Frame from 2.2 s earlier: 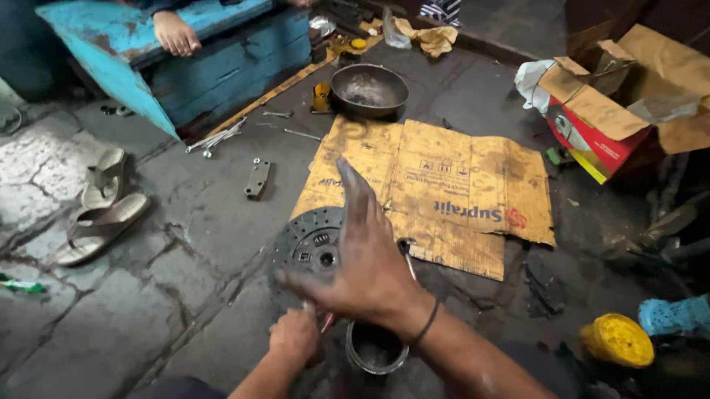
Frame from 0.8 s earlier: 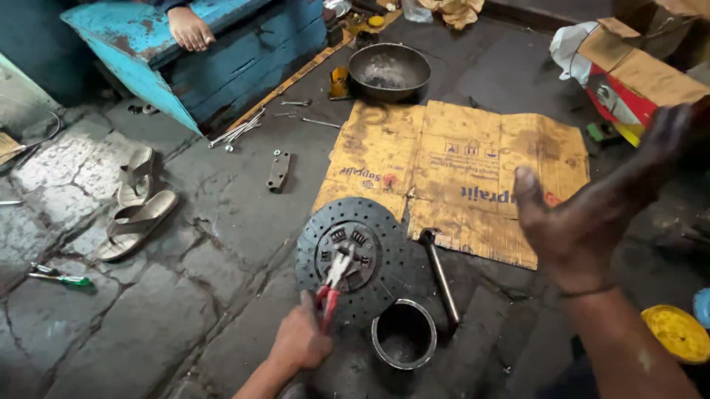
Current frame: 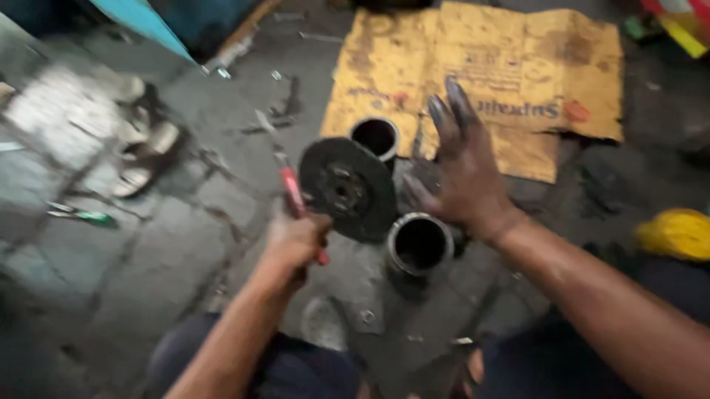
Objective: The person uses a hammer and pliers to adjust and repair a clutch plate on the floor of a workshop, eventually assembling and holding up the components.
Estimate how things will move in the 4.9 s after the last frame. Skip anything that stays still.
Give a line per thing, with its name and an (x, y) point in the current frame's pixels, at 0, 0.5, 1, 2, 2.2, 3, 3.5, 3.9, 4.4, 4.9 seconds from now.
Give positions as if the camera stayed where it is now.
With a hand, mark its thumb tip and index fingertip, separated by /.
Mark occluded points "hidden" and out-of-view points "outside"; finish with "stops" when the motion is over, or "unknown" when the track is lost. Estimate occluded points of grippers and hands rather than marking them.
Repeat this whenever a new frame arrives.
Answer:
round clutch plate: (347, 191) (343, 187) (355, 185) (391, 190) (391, 192) (385, 193) (387, 186) (383, 184) (377, 185) (377, 185)
red-handled pliers: (288, 180) (250, 189) (263, 186) (306, 179) (313, 183) (341, 207) (363, 232) (367, 239) stops
dark metal punch: (270, 124) (219, 126) (236, 124) (290, 126) (297, 131) (346, 157) (385, 195) (387, 209) stops
steel claw hammer: (459, 186) (459, 186) (459, 186) (459, 186) (459, 186) (459, 186) (459, 186) (459, 186) (459, 186) (482, 184)
left hand: (330, 217)/(323, 217) (309, 232)/(288, 208) (317, 235)/(300, 216) (346, 232)/(328, 206) (350, 236)/(334, 214) (354, 258)/(333, 237) (350, 279)/(330, 244) (349, 282)/(330, 241) (344, 258)/(337, 238) (343, 261)/(338, 243)
right hand: (408, 181)/(429, 106) (364, 174)/(389, 182) (410, 187)/(403, 193) (445, 201)/(437, 198) (442, 202)/(438, 206) (442, 210)/(455, 217) (446, 194)/(461, 202) (448, 202)/(463, 216) (422, 148)/(436, 151) (396, 159)/(402, 153)

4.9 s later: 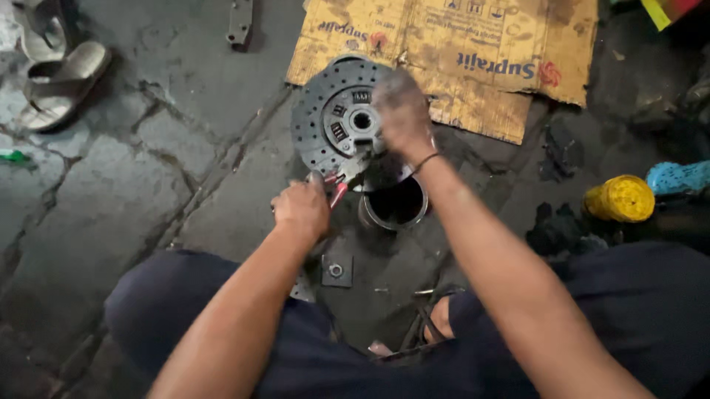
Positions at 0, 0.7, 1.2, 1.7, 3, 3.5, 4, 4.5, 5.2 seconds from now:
red-handled pliers: (339, 182) (336, 185) (338, 182) (333, 188) (298, 126) (288, 144) (300, 147) (306, 145) (335, 159)
dark metal punch: (363, 153) (357, 154) (362, 155) (357, 161) (317, 80) (317, 114) (328, 120) (334, 122) (333, 102)
steel claw hammer: (469, 136) (483, 129) (462, 125) (398, 140) (500, 153) (472, 181) (447, 164) (440, 173) (462, 203)
left hand: (317, 202)/(311, 184) (316, 228)/(302, 187) (311, 208)/(305, 186) (310, 205)/(303, 190) (288, 180)/(265, 153) (263, 186)/(248, 148) (283, 184)/(263, 151) (291, 190)/(270, 146) (317, 194)/(301, 170)
right hand: (379, 94)/(384, 89) (490, 104)/(492, 111) (450, 148)/(461, 156) (406, 179)/(423, 156) (486, 164)/(495, 186) (453, 189)/(471, 203) (431, 162)/(441, 178) (421, 176)/(436, 180) (446, 212)/(463, 208)

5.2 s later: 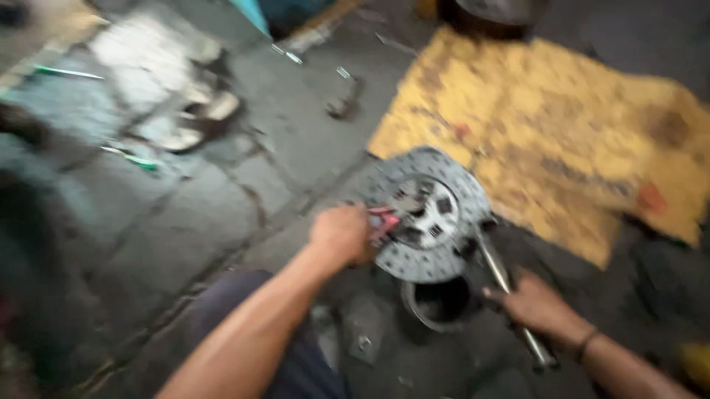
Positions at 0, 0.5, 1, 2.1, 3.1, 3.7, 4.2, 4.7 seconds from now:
round clutch plate: (425, 214) (425, 214) (425, 214) (396, 192) (408, 190) (406, 185) (404, 185) (408, 177)
red-handled pliers: (386, 219) (380, 196) (352, 157) (337, 186) (342, 154) (337, 150) (333, 148) (346, 149)
dark metal punch: (395, 169) (397, 156) (334, 121) (329, 152) (335, 120) (327, 118) (321, 115) (346, 105)
steel claw hammer: (505, 286) (472, 283) (593, 280) (484, 194) (486, 225) (487, 217) (486, 223) (499, 199)
left hand: (364, 248)/(354, 223) (382, 232)/(362, 222) (381, 182)/(376, 184) (364, 212)/(357, 217) (363, 183)/(350, 182) (364, 177)/(343, 172) (360, 175)/(328, 166) (368, 177)/(321, 152)
right hand: (486, 291)/(506, 290) (456, 283)/(472, 295) (582, 240)/(567, 255) (450, 189)/(470, 184) (465, 222)/(476, 222) (460, 215)/(464, 200) (461, 216)/(470, 213) (481, 202)/(487, 182)

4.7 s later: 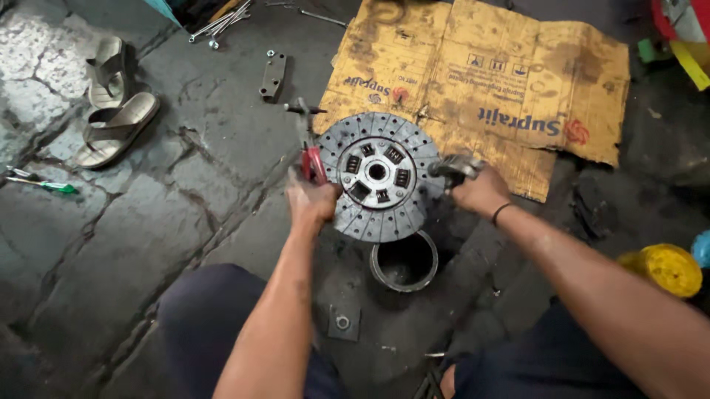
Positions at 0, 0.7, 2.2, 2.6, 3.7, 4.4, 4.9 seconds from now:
round clutch plate: (377, 174) (384, 188) stops
red-handled pliers: (311, 153) (374, 240) (362, 249) (367, 249) (372, 235) (367, 236) (382, 244)
dark metal punch: (304, 110) (403, 215) hidden hidden (404, 207) (395, 216) (397, 217)
steel claw hammer: (466, 183) (495, 260) (431, 234) (438, 239) (461, 255) (270, 279) (411, 268)
left hand: (336, 178)/(286, 159) (359, 275)/(349, 242) (363, 262)/(343, 260) (355, 282)/(339, 256) (359, 249)/(349, 233) (358, 255)/(349, 240) (380, 253)/(358, 240)
right hand: (449, 188)/(452, 168) (478, 244)/(477, 252) (439, 264)/(436, 251) unknown

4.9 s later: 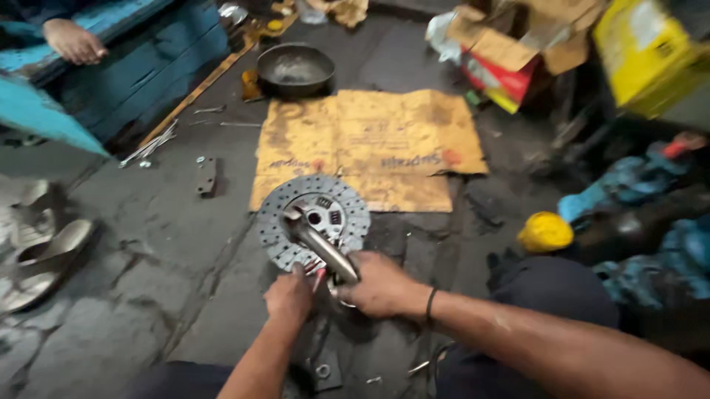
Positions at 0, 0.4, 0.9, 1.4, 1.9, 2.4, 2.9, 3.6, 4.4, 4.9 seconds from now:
red-handled pliers: (317, 269) (314, 267) (307, 270) (313, 272) (313, 270) (313, 271) (308, 261) (271, 247) (283, 239) (287, 240)
dark metal punch: (324, 245) (324, 244) (325, 243) (327, 245) (327, 245) (327, 243) (324, 235) (274, 211) (285, 204) (290, 209)
steel claw hammer: (324, 250) (362, 288) (373, 271) (361, 230) (355, 222) (367, 251) (393, 232) (399, 262) (372, 298) (369, 291)
left hand: (317, 277)/(298, 274) (309, 273)/(293, 270) (307, 300)/(285, 272) (307, 303)/(291, 279) (313, 297)/(291, 279) (314, 288)/(291, 279) (299, 295)/(283, 272) (287, 280)/(275, 271) (294, 266)/(284, 260) (298, 266)/(287, 266)
right hand: (334, 288)/(345, 271) (348, 310)/(360, 314) (368, 279)/(378, 283) (361, 244)/(371, 239) (355, 241)/(365, 239) (357, 245)/(372, 262) (378, 239)/(391, 241) (382, 271)/(396, 276) (358, 312)/(376, 322) (355, 307)/(367, 317)

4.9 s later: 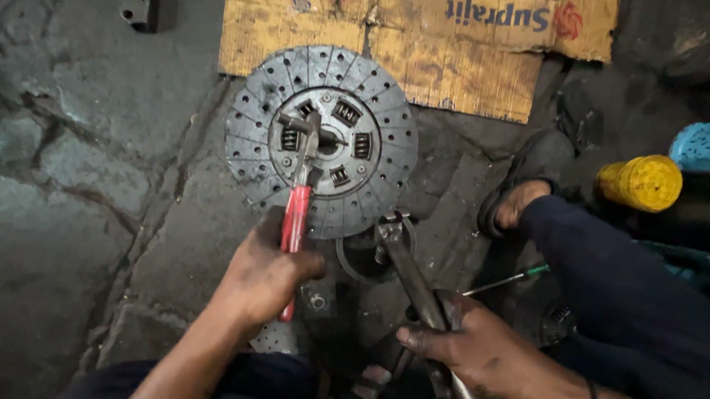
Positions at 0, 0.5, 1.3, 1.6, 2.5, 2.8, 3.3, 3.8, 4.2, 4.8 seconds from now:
round clutch plate: (323, 142) (323, 142) (336, 160) (331, 162) (336, 142) (346, 147) (327, 165) stops
red-handled pliers: (300, 193) (299, 186) (296, 190) (308, 193) (299, 143) (322, 159) (330, 223) (325, 233) stops
dark metal punch: (309, 130) (308, 124) (284, 137) (280, 140) hidden hidden (366, 192) (359, 201) (359, 202) hidden
steel claw hammer: (422, 299) (409, 291) (434, 233) (422, 219) (439, 200) (434, 201) (474, 251) (465, 266) (460, 267) (403, 271)
left hand: (319, 258)/(297, 233) (319, 248)/(293, 208) (339, 226)/(321, 228) (350, 223)/(334, 226) (328, 166)/(323, 172) (341, 190)/(327, 197) (311, 273)/(295, 231) (304, 284)/(287, 238) (308, 282)/(288, 233) (312, 244)/(288, 224)
right hand: (400, 332)/(411, 334) (399, 326)/(408, 325) (415, 273)/(433, 245) (410, 255)/(437, 211) (415, 242)/(437, 222) (412, 240)/(423, 241) (448, 271)/(461, 271) (441, 275)/(461, 293) (435, 279)/(456, 290) (401, 293)/(418, 290)

